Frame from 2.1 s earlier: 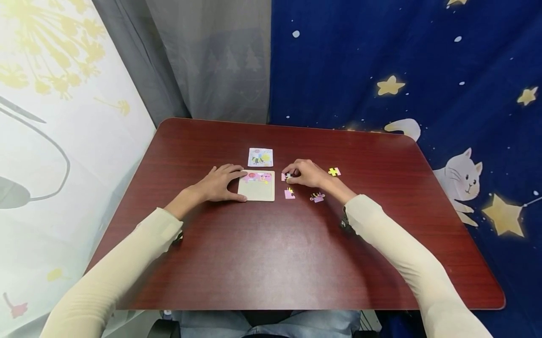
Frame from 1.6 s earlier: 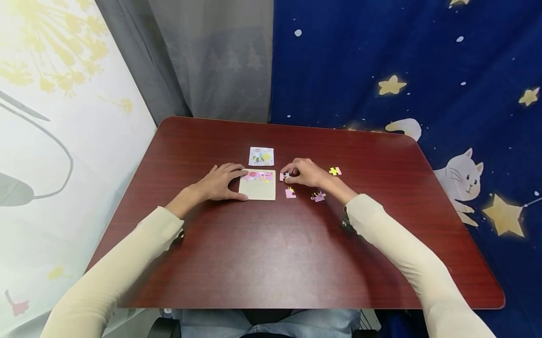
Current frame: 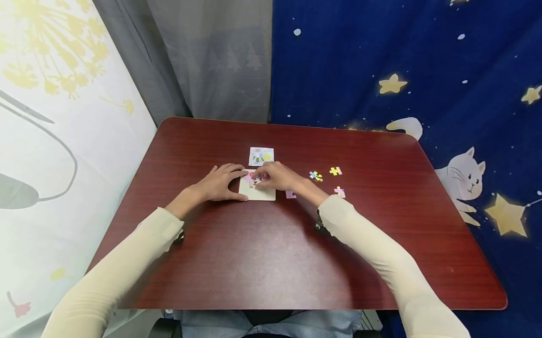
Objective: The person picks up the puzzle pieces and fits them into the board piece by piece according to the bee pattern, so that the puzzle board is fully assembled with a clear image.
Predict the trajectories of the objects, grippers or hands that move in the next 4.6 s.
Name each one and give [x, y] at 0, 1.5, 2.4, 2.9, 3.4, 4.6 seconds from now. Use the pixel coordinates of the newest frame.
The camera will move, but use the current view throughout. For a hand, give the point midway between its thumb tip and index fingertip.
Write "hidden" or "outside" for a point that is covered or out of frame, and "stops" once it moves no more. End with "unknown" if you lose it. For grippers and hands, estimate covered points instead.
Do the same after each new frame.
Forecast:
right hand: [249, 183] [241, 185] [242, 185] [256, 176] [274, 174] [304, 168]

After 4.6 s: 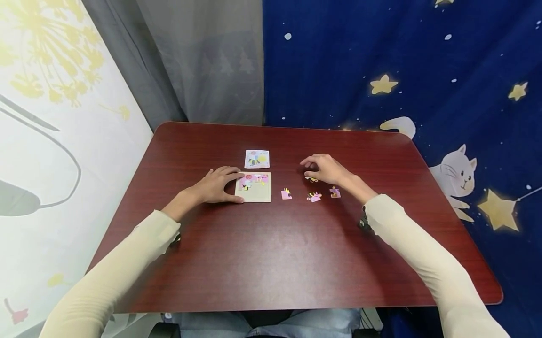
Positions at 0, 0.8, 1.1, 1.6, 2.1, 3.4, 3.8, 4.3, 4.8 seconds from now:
blue, yellow and black puzzle piece: [312, 178] [309, 177] [306, 176] [299, 177] [289, 175] [273, 178] [264, 179] [260, 180] [259, 181]
right hand: [299, 169] [303, 178] [299, 178] [292, 179] [282, 178] [265, 181] [257, 181] [250, 183] [250, 184]

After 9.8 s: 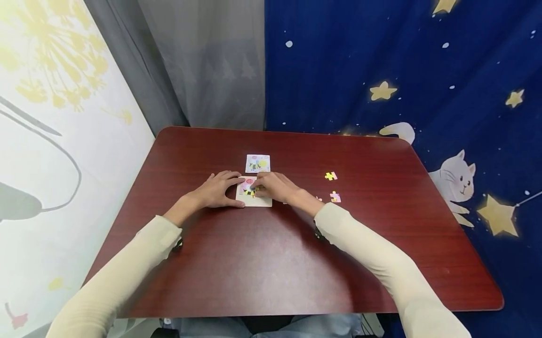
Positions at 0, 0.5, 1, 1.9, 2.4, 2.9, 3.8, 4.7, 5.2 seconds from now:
yellow puzzle piece: [331, 176] [331, 176] [331, 176] [331, 176] hidden hidden [330, 176] [322, 178] [308, 178]
right hand: [248, 192] [249, 191] [250, 193] [273, 182] [292, 178] [311, 172] [329, 175] [319, 179] [304, 179]

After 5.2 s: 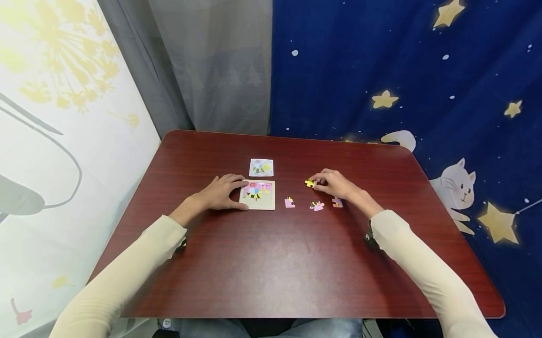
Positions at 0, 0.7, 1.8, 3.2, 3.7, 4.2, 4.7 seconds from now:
yellow puzzle piece: [311, 183] [288, 182] [267, 191] stops
right hand: [307, 184] [284, 184] [263, 193] [262, 198] [262, 198] [271, 198] [281, 199]

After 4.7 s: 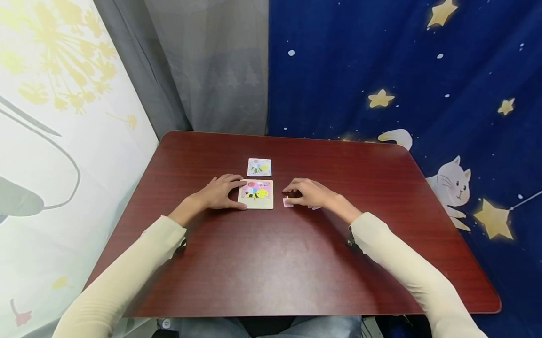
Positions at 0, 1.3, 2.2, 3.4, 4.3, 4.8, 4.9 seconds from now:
pink corner puzzle piece: [288, 202] [270, 195] [250, 199] [245, 201] stops
right hand: [279, 198] [265, 196] [245, 201] [239, 202] [241, 202] [262, 196] [269, 195]

